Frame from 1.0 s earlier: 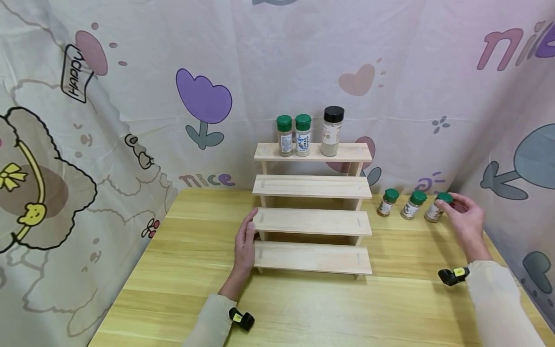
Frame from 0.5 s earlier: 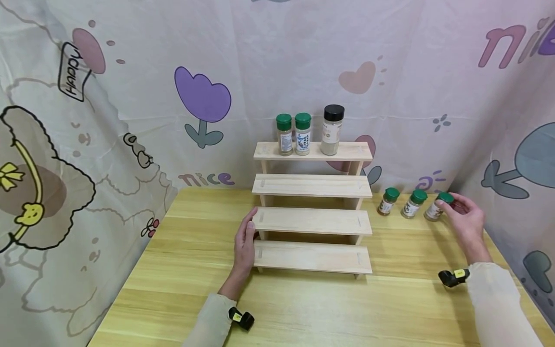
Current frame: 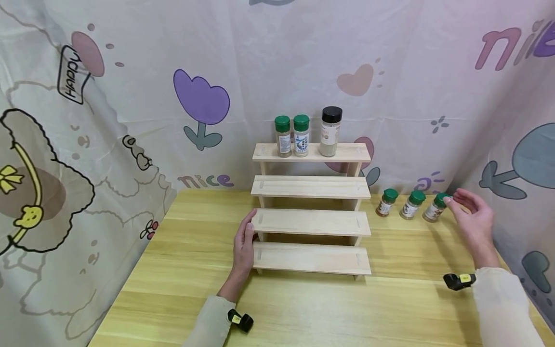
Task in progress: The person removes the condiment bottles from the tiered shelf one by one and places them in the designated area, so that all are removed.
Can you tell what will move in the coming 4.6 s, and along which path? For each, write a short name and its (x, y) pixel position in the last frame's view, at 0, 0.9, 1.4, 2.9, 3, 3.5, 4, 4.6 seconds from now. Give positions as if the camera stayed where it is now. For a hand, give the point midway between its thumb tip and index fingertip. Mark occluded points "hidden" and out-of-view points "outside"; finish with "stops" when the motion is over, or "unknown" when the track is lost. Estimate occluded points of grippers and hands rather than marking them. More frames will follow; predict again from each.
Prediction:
right hand: (452, 195) (419, 191) (393, 182) (344, 126) (342, 123) (334, 110) (327, 111) (329, 115)

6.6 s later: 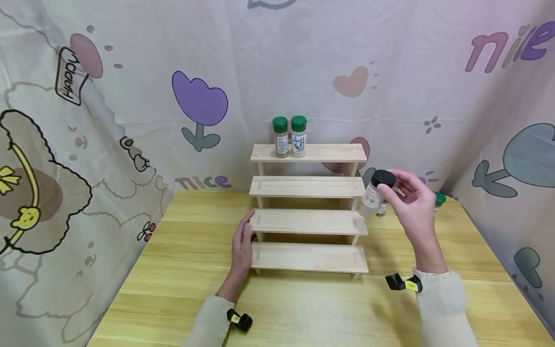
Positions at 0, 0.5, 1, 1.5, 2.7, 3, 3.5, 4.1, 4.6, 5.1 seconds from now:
black-capped spice bottle: (376, 194) (385, 204) (387, 207) (389, 212) (388, 216) (394, 213) stops
right hand: (382, 180) (392, 192) (392, 199) (394, 204) (395, 209) (395, 209) (404, 203) (385, 200) (363, 188) (342, 169)

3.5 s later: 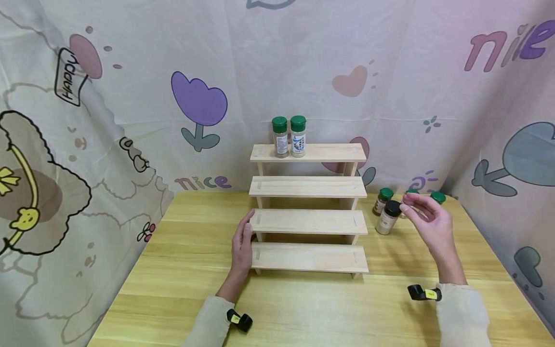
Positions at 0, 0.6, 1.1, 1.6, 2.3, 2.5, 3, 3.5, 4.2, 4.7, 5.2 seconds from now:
green-capped spice bottle with blue-patterned label: (297, 136) (297, 136) (297, 136) (297, 136) (297, 136) (297, 136) (297, 136) (298, 136) (302, 134) (316, 147) (325, 165)
right hand: (404, 203) (385, 199) (363, 188) (341, 169) (312, 137) (307, 129) (298, 117) (292, 117) (298, 117) (314, 130) (323, 149)

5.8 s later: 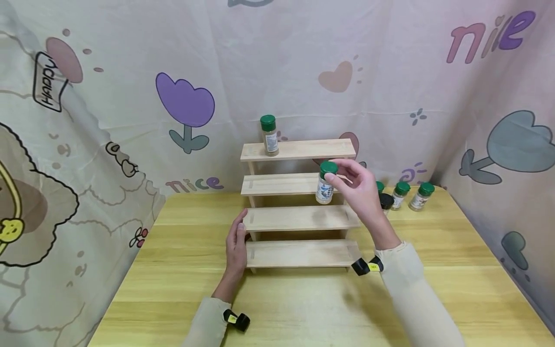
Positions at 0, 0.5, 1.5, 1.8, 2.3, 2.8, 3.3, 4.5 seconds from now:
green-capped spice bottle with blue-patterned label: (326, 183) (335, 198) (374, 203) (387, 203) (409, 201) (417, 204) (410, 210) (406, 213)
right hand: (324, 170) (335, 187) (378, 193) (393, 193) (416, 192) (422, 195) (416, 202) (410, 206)

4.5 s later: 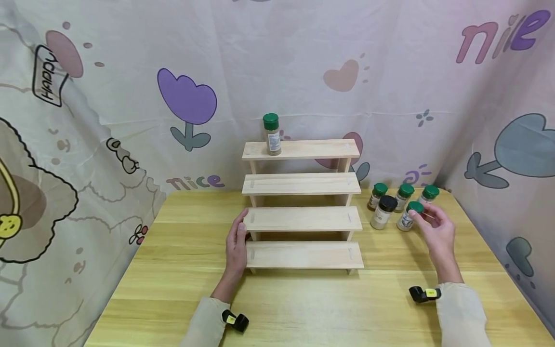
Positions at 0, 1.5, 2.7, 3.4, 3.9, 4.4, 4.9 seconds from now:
right hand: (414, 209) (412, 198) (355, 192) (327, 163) (302, 134) (287, 113) (271, 112)

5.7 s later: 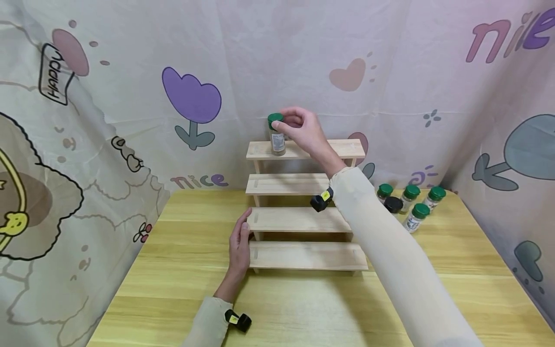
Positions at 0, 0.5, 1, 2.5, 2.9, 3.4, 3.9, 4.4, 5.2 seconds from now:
green-capped spice bottle with white text label: (277, 134) (278, 134) (279, 139) (303, 184) (311, 194) (328, 206) (350, 218) (377, 221) (424, 214)
right hand: (270, 117) (270, 118) (271, 124) (298, 170) (307, 183) (326, 196) (351, 207) (380, 211) (433, 204)

